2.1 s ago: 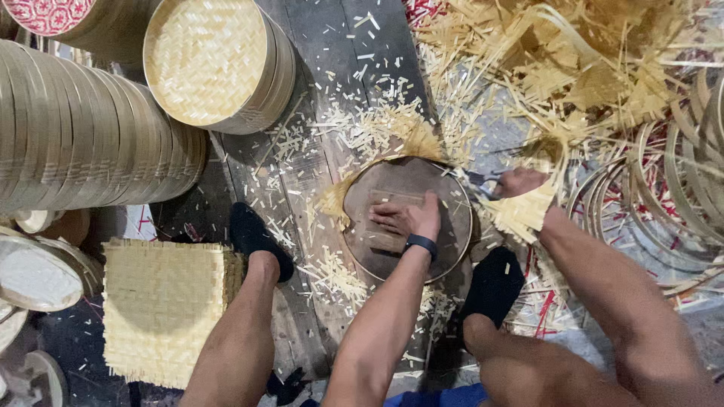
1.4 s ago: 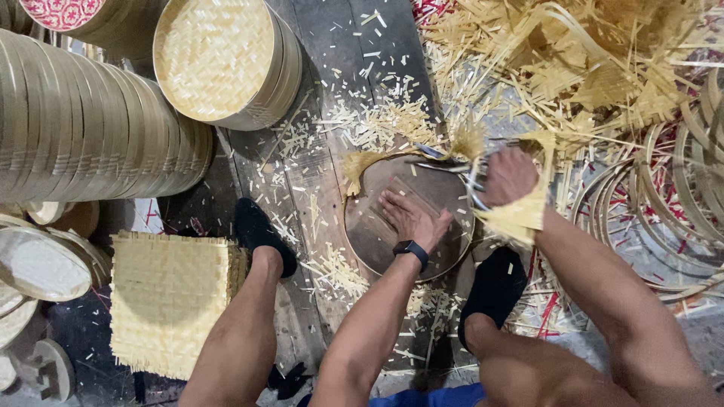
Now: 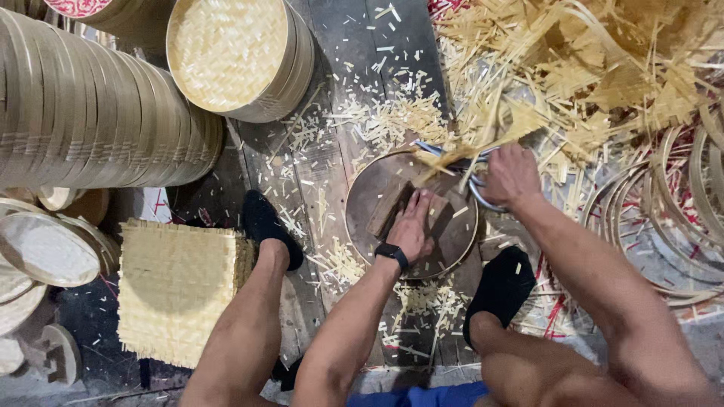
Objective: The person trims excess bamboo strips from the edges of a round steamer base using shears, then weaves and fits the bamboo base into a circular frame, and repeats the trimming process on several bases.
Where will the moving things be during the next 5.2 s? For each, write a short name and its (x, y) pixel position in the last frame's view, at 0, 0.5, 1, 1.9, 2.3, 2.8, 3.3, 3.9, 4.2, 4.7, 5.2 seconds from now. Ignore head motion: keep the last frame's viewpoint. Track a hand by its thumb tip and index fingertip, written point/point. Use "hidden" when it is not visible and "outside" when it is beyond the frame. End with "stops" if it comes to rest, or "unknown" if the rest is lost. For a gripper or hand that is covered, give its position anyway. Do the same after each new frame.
large metal shears: (466, 168) (465, 172) (470, 172) (568, 194) (520, 162) stops
straw hand broom: hidden hidden hidden hidden hidden hidden hidden hidden (600, 128) outside outside
heap of woven bamboo offcuts: (594, 62) (594, 62) (594, 62) (594, 62) (594, 62) (615, 11) outside outside outside outside outside
left hand: (425, 238)/(427, 195) (417, 249)/(433, 208) (414, 253)/(436, 221) (422, 249)/(437, 218) (421, 248)/(435, 217) (421, 249)/(436, 219) (421, 249)/(436, 219) (428, 246)/(439, 216) (428, 245)/(439, 215) (424, 245)/(437, 215) (427, 238)/(439, 209)
right hand: (487, 181)/(504, 159) (492, 179)/(507, 171) (481, 176)/(501, 174) (561, 203)/(581, 213) (590, 142)/(589, 143) (612, 115)/(615, 119) (641, 33)/(660, 43) (681, 210)/(723, 173) (621, 261)/(645, 231) outside outside

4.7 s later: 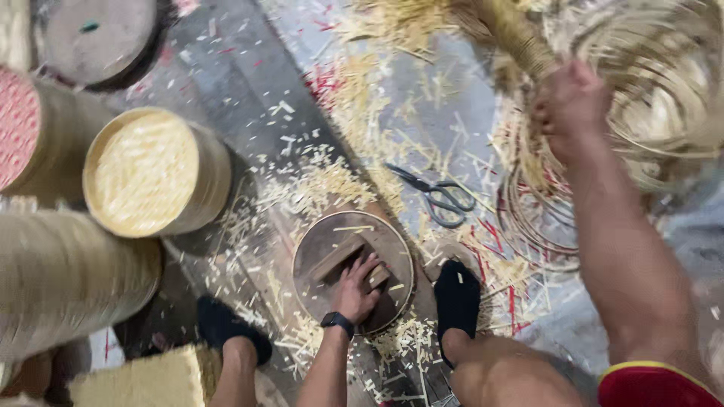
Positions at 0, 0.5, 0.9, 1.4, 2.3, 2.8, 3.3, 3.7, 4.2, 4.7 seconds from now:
round wooden mold with two handles: (353, 271) (353, 271) (353, 271) (353, 271) (345, 282) (351, 276) (353, 259) (349, 255) (316, 249) (357, 238)
round woven bamboo tray: (353, 271) (353, 271) (353, 271) (348, 283) (347, 282) (352, 275) (355, 258) (350, 254) (307, 250) (346, 221)
straw hand broom: (520, 40) (625, 137) (698, 205) (647, 227) stops
left hand: (375, 293)/(376, 262) (375, 286)/(375, 256) (342, 245)/(338, 235) (355, 222)/(348, 219) (298, 266)/(295, 266) (308, 303)/(310, 318) (336, 309)/(337, 312) (348, 311)/(342, 315) (310, 293)/(297, 280) (322, 270)/(317, 245)
right hand: (556, 78)/(569, 65) outside (660, 220)/(723, 215) (395, 255)/(401, 251) (404, 262)/(407, 259) (409, 264)/(416, 262) (413, 250)/(417, 252) (407, 249)/(411, 251) (327, 282)/(327, 251) (384, 246)/(383, 232)

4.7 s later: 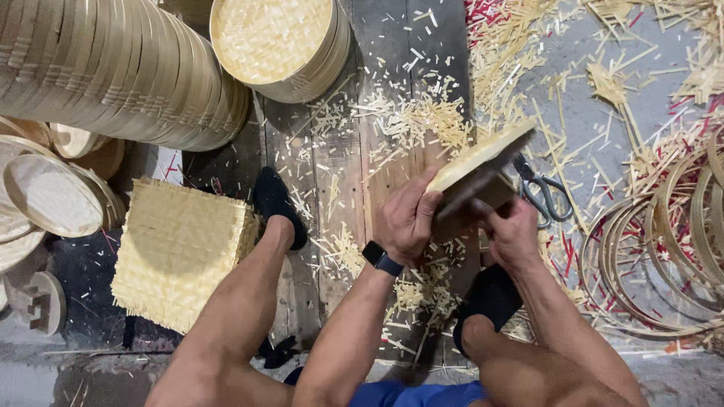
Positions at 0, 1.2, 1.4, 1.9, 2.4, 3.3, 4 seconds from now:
round wooden mold with two handles: (481, 181) hidden hidden (412, 190) stops
round woven bamboo tray: (477, 161) (418, 183) (413, 186) (422, 94) (265, 18) (279, 40) (279, 40)
square woven bamboo mat: (182, 253) (182, 253) (182, 253) (182, 253) (182, 253) (182, 253) (175, 225)
left hand: (432, 192)/(434, 169) (451, 182)/(432, 174) (501, 184)/(470, 162) (374, 162)/(380, 158) (284, 81)/(295, 71) (244, 218)/(217, 178) (196, 256)/(193, 255)
right hand: (481, 208)/(483, 195) (488, 261)/(490, 257) (487, 261)/(494, 264) (489, 261)/(490, 257) (484, 257)/(486, 253) (485, 254)/(487, 250) (488, 250)/(491, 249)

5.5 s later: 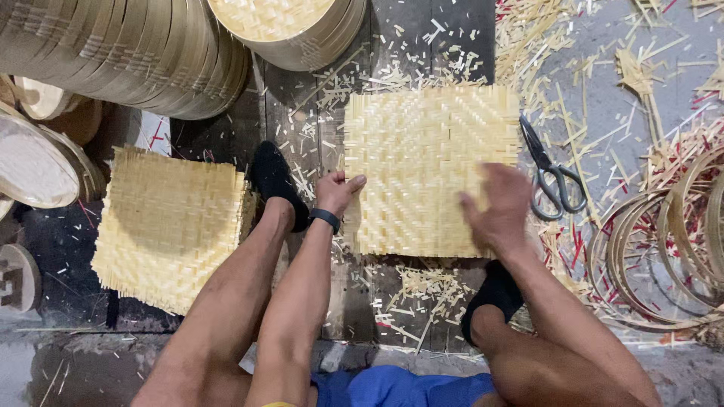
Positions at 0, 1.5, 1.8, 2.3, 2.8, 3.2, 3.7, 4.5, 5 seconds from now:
thin bamboo hoop: hidden hidden hidden outside (684, 118) (498, 135) (488, 199) (456, 119) (431, 174)
left hand: (363, 179)/(358, 177) (363, 178)/(343, 172) (364, 173)/(336, 161) (401, 146)/(362, 112) (532, 260)/(540, 266) (335, 122)/(355, 144) (370, 104)/(362, 138) (331, 134)/(346, 146) (359, 175)/(354, 165)
right hand: (457, 200)/(477, 178) outside outside outside outside outside/(650, 89) (629, 104)/(634, 148) (597, 112)/(574, 126) (502, 173)/(508, 161)

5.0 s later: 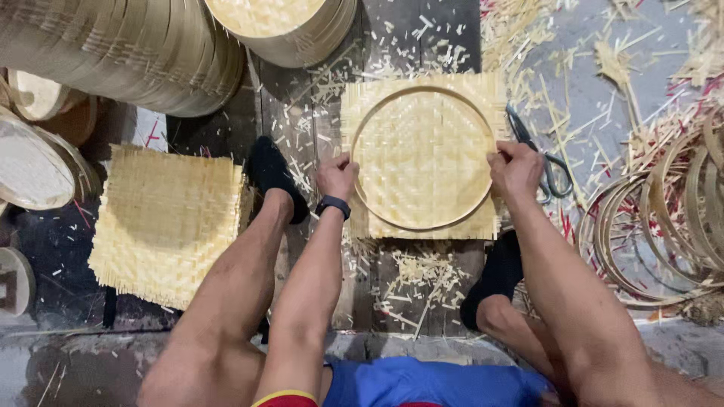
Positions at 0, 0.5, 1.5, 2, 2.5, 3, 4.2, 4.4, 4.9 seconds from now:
left hand: (354, 163)/(348, 153) (356, 168)/(348, 163) (358, 162)/(352, 159) (396, 105)/(389, 92) (418, 89)/(417, 89) (419, 85)/(415, 88) (391, 77)/(381, 72) (361, 111)/(355, 110) (351, 121)/(351, 136)
right hand: (493, 153)/(498, 142) (494, 157)/(501, 150) (497, 150)/(502, 144) (404, 209)/(417, 163) (396, 230)/(398, 189) (439, 97)/(443, 81) (395, 66)/(401, 79) (370, 93)/(395, 103) (378, 94)/(395, 89)

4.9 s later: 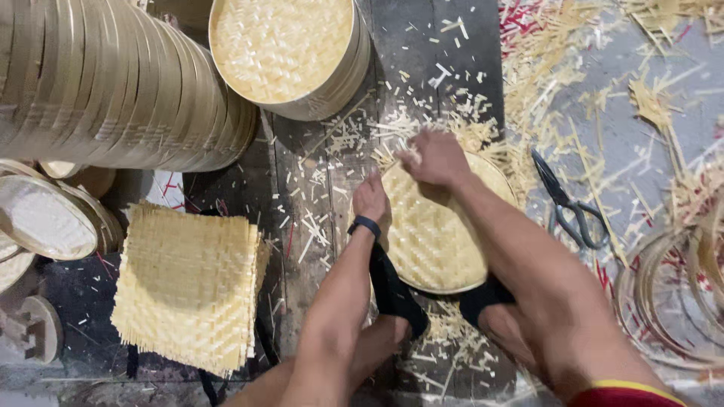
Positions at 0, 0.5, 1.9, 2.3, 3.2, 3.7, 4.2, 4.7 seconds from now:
large metal shears: (566, 205) (566, 205) (566, 205) (569, 205) (651, 216) (581, 210) (579, 239) (552, 223)
round wooden mold with two handles: hidden hidden (462, 214) (454, 216) (444, 213) (449, 224) (452, 217) (457, 214)
square woven bamboo mat: (443, 220) (443, 220) (471, 217) (462, 217) (453, 214) (457, 226) (459, 218) (466, 215)
thin bamboo hoop: (446, 223) (423, 193) (462, 215) (454, 218) (444, 214) (449, 225) (451, 218) (457, 216)
left hand: (372, 170)/(373, 181) (348, 209)/(346, 209) (421, 189)/(386, 180) (486, 213)/(441, 178) (471, 222)/(418, 173) (466, 253)/(448, 181) (477, 239)/(442, 174) (486, 227)/(436, 174)
right hand: (399, 154)/(417, 144) (638, 253)/(657, 240) (556, 213)/(556, 209) (564, 239)/(586, 221) (568, 227)/(561, 240) (524, 224)/(526, 238) (552, 252)/(570, 259) (549, 237)/(569, 232)

